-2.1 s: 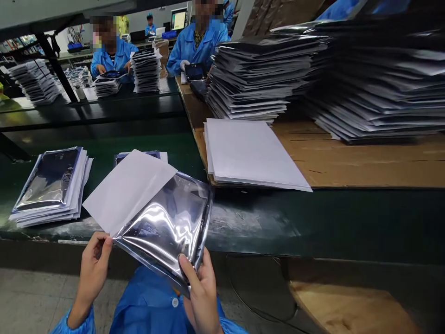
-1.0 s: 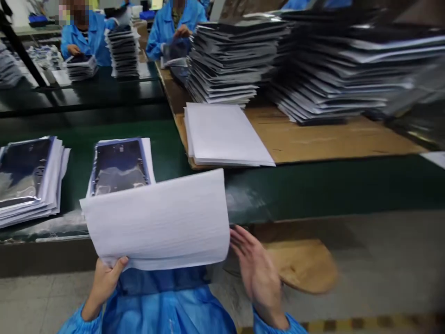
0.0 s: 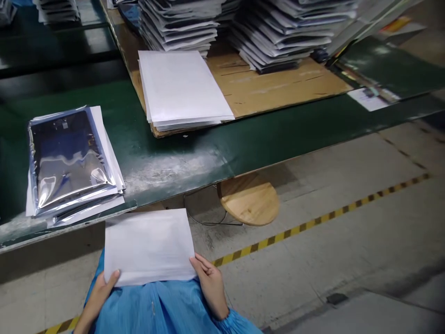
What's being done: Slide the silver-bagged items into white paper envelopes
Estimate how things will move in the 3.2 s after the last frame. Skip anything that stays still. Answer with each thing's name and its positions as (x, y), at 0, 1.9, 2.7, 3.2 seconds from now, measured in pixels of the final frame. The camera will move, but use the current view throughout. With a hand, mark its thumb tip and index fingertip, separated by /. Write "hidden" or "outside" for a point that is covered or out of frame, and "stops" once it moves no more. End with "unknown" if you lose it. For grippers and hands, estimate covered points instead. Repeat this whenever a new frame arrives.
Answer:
white paper envelope: (149, 247) (205, 240) (187, 83) (172, 94)
left hand: (118, 267)/(121, 263) (153, 267)/(143, 222) (17, 201)/(14, 195) (24, 197)/(28, 205)
right hand: (192, 257)/(189, 250) (263, 291)/(251, 250) (158, 110)/(168, 106) (151, 132)/(153, 128)

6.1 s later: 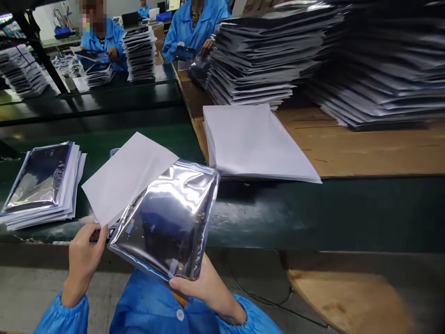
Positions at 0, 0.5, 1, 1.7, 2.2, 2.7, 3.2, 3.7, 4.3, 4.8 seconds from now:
silver-bagged item: (167, 221) (157, 222) (157, 225) (163, 225) (178, 235) (187, 305) (190, 326) (187, 333) hidden hidden
white paper envelope: (127, 176) (119, 185) (111, 187) (116, 196) (125, 202) (180, 241) (193, 271) (197, 288) (202, 285) (223, 315)
left hand: (106, 228)/(104, 234) (99, 238)/(102, 238) (101, 246)/(104, 245) (94, 235)/(99, 228) (109, 240)/(110, 230) (149, 264)/(145, 256) (157, 276)/(158, 276) (160, 311)/(152, 280) (155, 283)/(153, 265) (174, 288)/(172, 280)
right hand: (170, 282)/(172, 246) (159, 275)/(161, 242) (152, 269)/(165, 250) (142, 278)/(160, 250) (150, 325)/(160, 279) (263, 271)/(243, 259) (252, 304)/(249, 293) outside/(240, 314) (258, 321)/(244, 302) outside

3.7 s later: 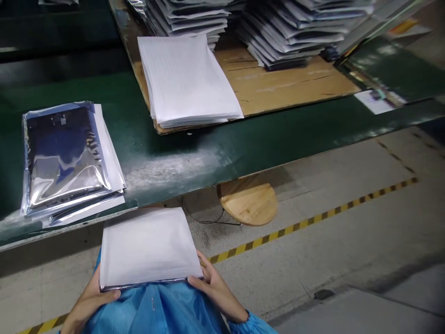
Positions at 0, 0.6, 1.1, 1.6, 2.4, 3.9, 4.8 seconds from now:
white paper envelope: (149, 247) (152, 241) (164, 259) (216, 181) (186, 82) stops
silver-bagged item: (64, 156) (64, 156) (64, 156) (64, 156) (64, 156) (236, 153) (144, 184)
white paper envelope: hidden hidden hidden hidden hidden (61, 188) (44, 159)
left hand: (120, 281)/(114, 254) (113, 258)/(113, 241) (128, 257)/(129, 248) (65, 111)/(105, 120) (13, 186)/(17, 193) (9, 179)/(8, 177) (40, 193)/(41, 190)
right hand: (191, 271)/(187, 249) (198, 249)/(189, 239) (220, 294)/(205, 256) unknown

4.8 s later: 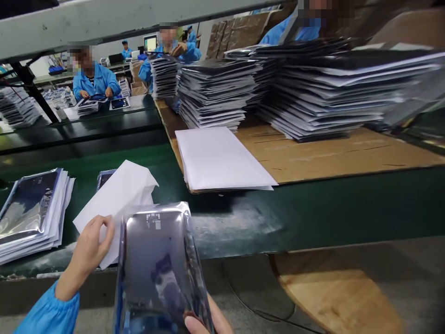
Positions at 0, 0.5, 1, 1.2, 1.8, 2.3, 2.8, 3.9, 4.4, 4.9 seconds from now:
silver-bagged item: (183, 236) (151, 240) (147, 243) (147, 245) (155, 271) (181, 330) outside hidden hidden hidden
white paper envelope: (118, 204) (107, 209) (105, 214) (103, 220) (109, 232) (169, 263) (182, 282) (190, 315) outside hidden
left hand: (112, 227)/(112, 225) (99, 257)/(93, 270) (87, 270)/(91, 275) (86, 276)/(91, 281) (86, 278)/(91, 268) (144, 283)/(144, 274) (158, 298)/(157, 293) (161, 329)/(153, 315) outside (123, 225)/(130, 217)

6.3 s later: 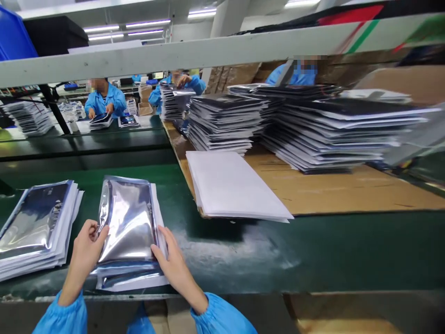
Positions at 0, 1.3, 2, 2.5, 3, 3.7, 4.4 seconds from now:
silver-bagged item: (129, 221) hidden hidden (165, 262) (162, 257) (165, 254) outside
white paper envelope: hidden (116, 212) (130, 206) (125, 222) (123, 226) (130, 230) (194, 305)
left hand: (111, 227)/(101, 231) (101, 214)/(99, 206) (114, 226)/(114, 221) (107, 278)/(103, 261) (105, 286)/(106, 287) (90, 286)/(100, 274) (151, 323)/(150, 316)

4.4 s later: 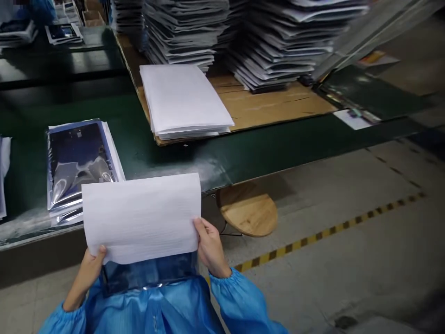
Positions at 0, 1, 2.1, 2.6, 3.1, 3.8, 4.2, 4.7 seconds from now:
silver-bagged item: (149, 274) (154, 284) hidden hidden hidden hidden hidden hidden
white paper envelope: (143, 218) (154, 247) (160, 235) (175, 258) (221, 200) (175, 80) stops
silver-bagged item: (80, 160) (80, 160) (80, 160) (80, 160) (80, 160) (80, 160) (72, 167) (65, 164)
left hand: (103, 242)/(109, 238) (123, 275)/(124, 270) (127, 255)/(128, 267) (143, 274)/(139, 260) (126, 176)/(116, 161) (42, 184)/(37, 189) (34, 175)/(39, 182) (20, 184)/(18, 173)
right hand: (197, 216)/(187, 215) (195, 261)/(190, 254) (190, 257)/(192, 265) (217, 258)/(200, 250) (257, 250)/(240, 227) (194, 103)/(194, 107) (122, 173)/(124, 164) (96, 167)/(99, 162)

